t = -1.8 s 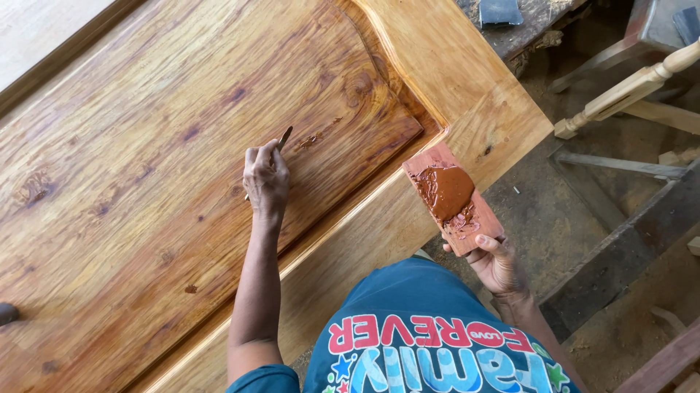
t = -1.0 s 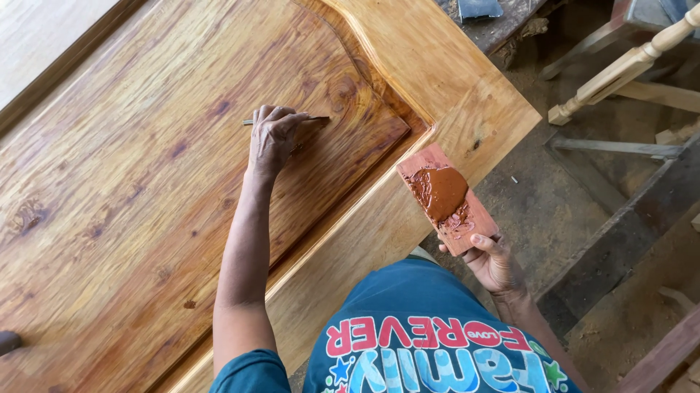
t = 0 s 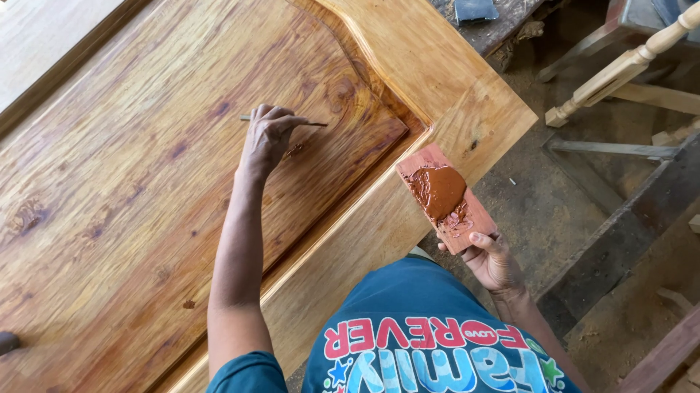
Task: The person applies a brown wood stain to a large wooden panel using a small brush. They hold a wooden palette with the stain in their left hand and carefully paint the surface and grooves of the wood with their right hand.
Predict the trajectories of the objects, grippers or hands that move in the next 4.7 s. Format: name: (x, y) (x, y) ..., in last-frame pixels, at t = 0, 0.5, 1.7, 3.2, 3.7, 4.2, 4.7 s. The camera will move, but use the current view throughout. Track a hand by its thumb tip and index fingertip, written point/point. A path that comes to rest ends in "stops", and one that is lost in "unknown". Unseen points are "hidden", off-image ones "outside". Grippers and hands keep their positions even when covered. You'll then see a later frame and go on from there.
thin wooden applicator stick: (284, 122) (289, 129) (272, 135) (259, 152) (258, 156) (265, 157) (330, 182)
reddish wooden palette block with brown paste: (447, 199) (448, 199) (443, 199) (437, 201) (436, 200) (436, 201) (422, 195)
left hand: (298, 124)/(306, 122) (305, 132)/(310, 131) (285, 135)/(294, 134) (272, 147)/(279, 145) (272, 151)/(276, 146) (276, 152)/(283, 148) (336, 183)/(341, 173)
right hand: (471, 235)/(466, 209) (472, 235)/(467, 209) (468, 236)/(462, 210) (465, 238)/(458, 211) (463, 236)/(457, 210) (463, 238)/(456, 211) (447, 231)/(440, 206)

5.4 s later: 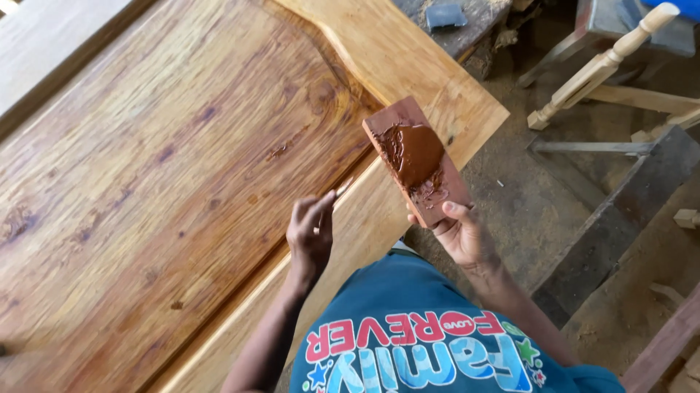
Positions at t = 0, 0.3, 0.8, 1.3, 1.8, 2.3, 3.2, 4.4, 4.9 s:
thin wooden applicator stick: (331, 201) (357, 196) (245, 187) (256, 172) (265, 175) (269, 174) (265, 178) (261, 178) (265, 170)
reddish wooden palette block with brown paste: (418, 162) (402, 176) (435, 166) (431, 177) (433, 176) (432, 173) (429, 164) stops
left hand: (330, 204)/(335, 192) (362, 195)/(360, 199) (247, 188)/(247, 178) (270, 165)/(269, 158) (275, 167)/(277, 161) (276, 167)/(280, 156) (271, 169)/(274, 159) (265, 171)/(268, 161) (272, 160)/(275, 151)
right hand: (441, 200)/(438, 176) (431, 211)/(424, 187) (465, 206)/(455, 178) (458, 212)/(447, 193) (459, 212)/(449, 192) (459, 208)/(450, 189) (457, 198)/(446, 179) (462, 201)/(449, 184) (456, 198)/(444, 180)

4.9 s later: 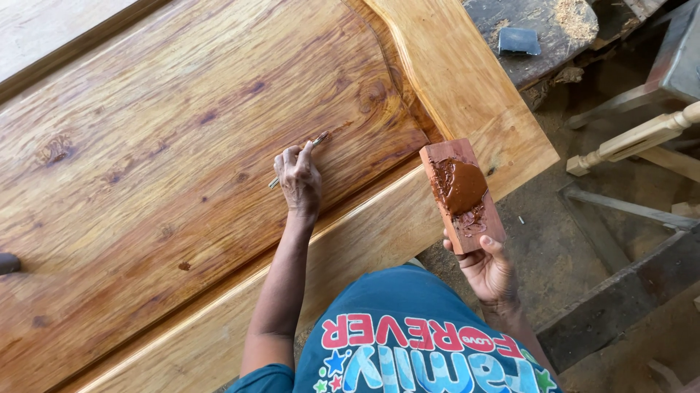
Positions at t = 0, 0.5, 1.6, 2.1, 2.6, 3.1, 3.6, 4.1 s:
thin wooden applicator stick: (299, 159) (298, 160) (288, 156) (285, 157) stops
left hand: (308, 151)/(313, 144) (307, 154)/(314, 145) (297, 148)/(302, 142) (292, 148)/(300, 143) (292, 150)/(300, 144) (292, 152)/(302, 145) (292, 158)/(300, 149) (292, 160)/(301, 152)

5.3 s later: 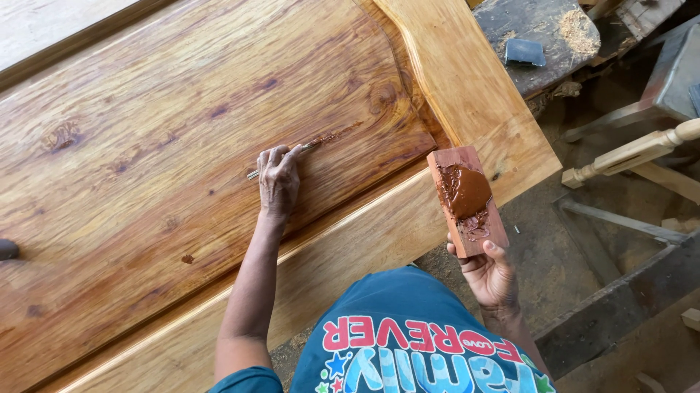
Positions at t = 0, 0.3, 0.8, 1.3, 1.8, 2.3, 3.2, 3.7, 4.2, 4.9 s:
thin wooden applicator stick: (284, 158) (284, 157) (293, 156) (293, 155) (296, 150) (287, 155) (288, 156) (286, 157) (229, 167) (332, 226)
reddish wooden palette block with brown paste: (468, 202) (470, 201) (471, 201) (470, 202) (470, 202) (468, 201) (470, 202) (471, 202) (475, 198) (502, 104)
left hand: (292, 155)/(302, 148) (291, 155)/(300, 147) (300, 155)/(311, 147) (300, 154)/(311, 145) (303, 147)/(313, 140) (295, 153)/(305, 146) (295, 156)/(307, 148) (294, 157)/(305, 148) (234, 168)/(232, 155) (323, 218)/(322, 209)
right hand: (488, 244)/(480, 222) (489, 245)/(482, 223) (490, 243)/(481, 222) (489, 244)/(481, 222) (489, 246)/(482, 224) (487, 245)/(479, 224) (490, 244)/(480, 224) (490, 245)/(483, 223) (494, 242)/(486, 219) (532, 141)/(521, 117)

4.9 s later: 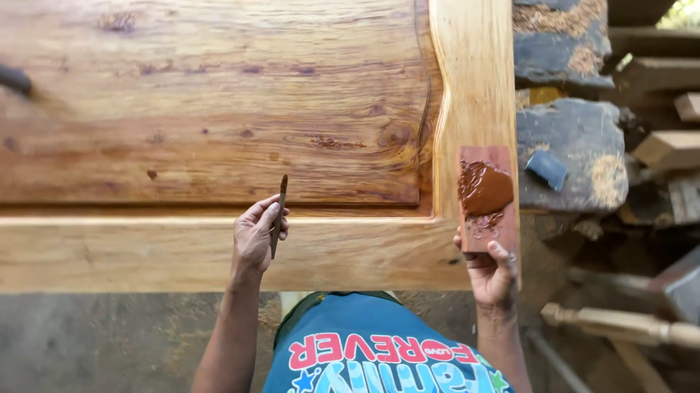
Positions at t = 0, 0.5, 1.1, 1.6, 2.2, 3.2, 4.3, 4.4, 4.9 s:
thin wooden applicator stick: (279, 216) (322, 201) (331, 194) (301, 249) (161, 343) (127, 260) (64, 155) (56, 150) (53, 185)
reddish wooden palette block with brown paste: (487, 199) (481, 190) (465, 181) (405, 183) (340, 216) (204, 131) (186, 114) (181, 114) (166, 132)
left hand: (274, 205)/(279, 197) (323, 201)/(324, 192) (332, 199)/(330, 188) (299, 253)/(304, 239) (155, 346)/(164, 329) (126, 266)/(135, 250) (70, 162)/(65, 142) (61, 158)/(56, 136) (56, 192)/(51, 173)
right hand: (494, 246)/(499, 220) (497, 233)/(489, 210) (490, 221)/(474, 204) (433, 222)/(419, 194) (356, 257)/(357, 232) (212, 169)/(220, 148) (197, 148)/(201, 138) (194, 146)/(196, 137) (184, 163)/(186, 149)

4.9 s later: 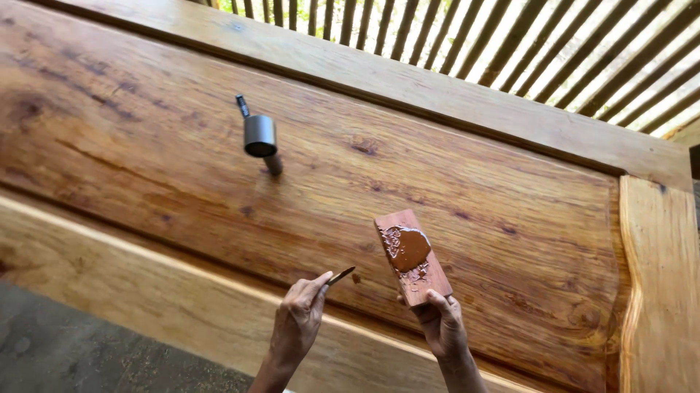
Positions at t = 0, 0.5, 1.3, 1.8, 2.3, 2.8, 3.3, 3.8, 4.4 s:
thin wooden applicator stick: (326, 284) (282, 357) outside outside outside outside outside outside outside
reddish wooden palette block with brown paste: (412, 258) (369, 295) (236, 332) (166, 312) (39, 245) outside outside outside outside
left hand: (326, 290)/(328, 273) (284, 358)/(287, 344) outside outside outside outside outside outside outside
right hand: (430, 295)/(421, 276) (389, 340)/(380, 311) outside/(261, 340) (199, 342)/(204, 353) (75, 270)/(63, 280) outside outside outside outside

